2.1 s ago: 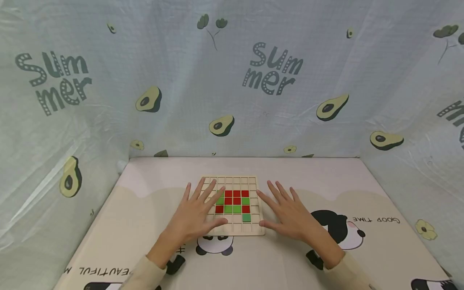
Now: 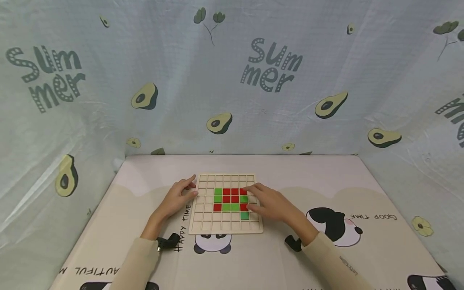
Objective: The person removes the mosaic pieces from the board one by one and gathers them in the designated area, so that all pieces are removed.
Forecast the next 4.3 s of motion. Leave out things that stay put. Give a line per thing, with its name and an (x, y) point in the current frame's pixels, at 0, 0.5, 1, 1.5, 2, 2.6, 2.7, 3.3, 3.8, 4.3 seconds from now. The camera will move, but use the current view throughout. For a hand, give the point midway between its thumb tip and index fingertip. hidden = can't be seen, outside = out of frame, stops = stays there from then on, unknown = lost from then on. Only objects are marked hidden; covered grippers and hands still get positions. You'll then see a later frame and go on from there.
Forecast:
left hand: (194, 183) (194, 188) (194, 191) stops
right hand: (242, 198) (241, 195) (236, 191) (225, 185) (218, 185) (214, 189) stops

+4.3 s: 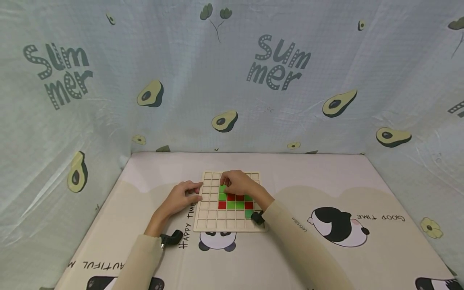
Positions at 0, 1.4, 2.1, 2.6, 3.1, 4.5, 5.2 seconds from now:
green square mosaic tile: (223, 189) (231, 183) (247, 185) (260, 184) (271, 181) (276, 178) (276, 178)
right hand: (219, 189) (228, 183) (244, 186) (258, 185) (268, 182) (274, 179) (274, 179)

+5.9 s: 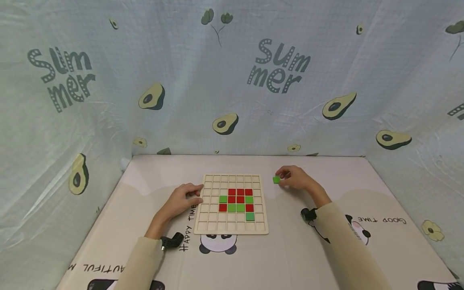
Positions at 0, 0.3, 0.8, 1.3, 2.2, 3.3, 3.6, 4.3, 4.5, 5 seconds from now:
right hand: (275, 180) (275, 180) (266, 179) (247, 184) (223, 194) (220, 200) (220, 200) (220, 196) (220, 195) (222, 192)

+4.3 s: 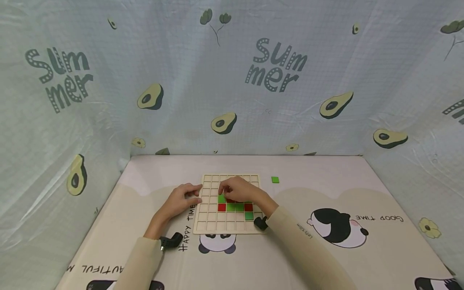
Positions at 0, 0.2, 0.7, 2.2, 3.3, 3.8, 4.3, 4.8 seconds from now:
green square mosaic tile: (222, 199) (222, 199) (225, 195) (285, 179) stops
right hand: (219, 195) (219, 194) (221, 191) (283, 176) (285, 181) stops

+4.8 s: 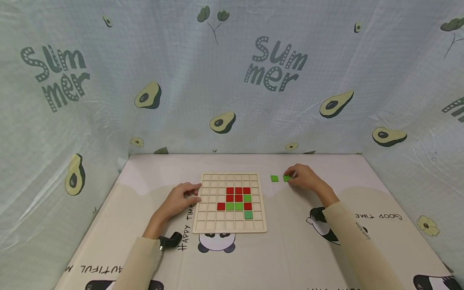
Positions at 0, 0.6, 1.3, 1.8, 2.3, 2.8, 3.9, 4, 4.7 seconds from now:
right hand: (284, 179) (284, 179) (284, 179) (285, 179) (276, 178) (248, 183) (215, 206) stops

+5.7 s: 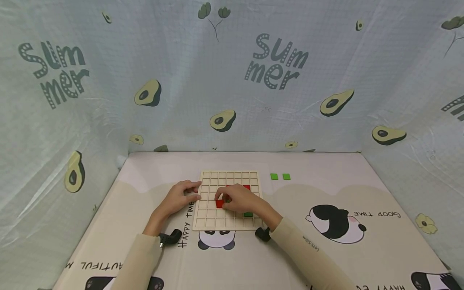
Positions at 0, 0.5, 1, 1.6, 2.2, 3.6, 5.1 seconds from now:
red square mosaic tile: (220, 204) (221, 202) (232, 194) (268, 178) (295, 172) (299, 176) (299, 176)
right hand: (216, 204) (217, 201) (230, 192) (265, 177) (292, 170) (296, 177) (296, 177)

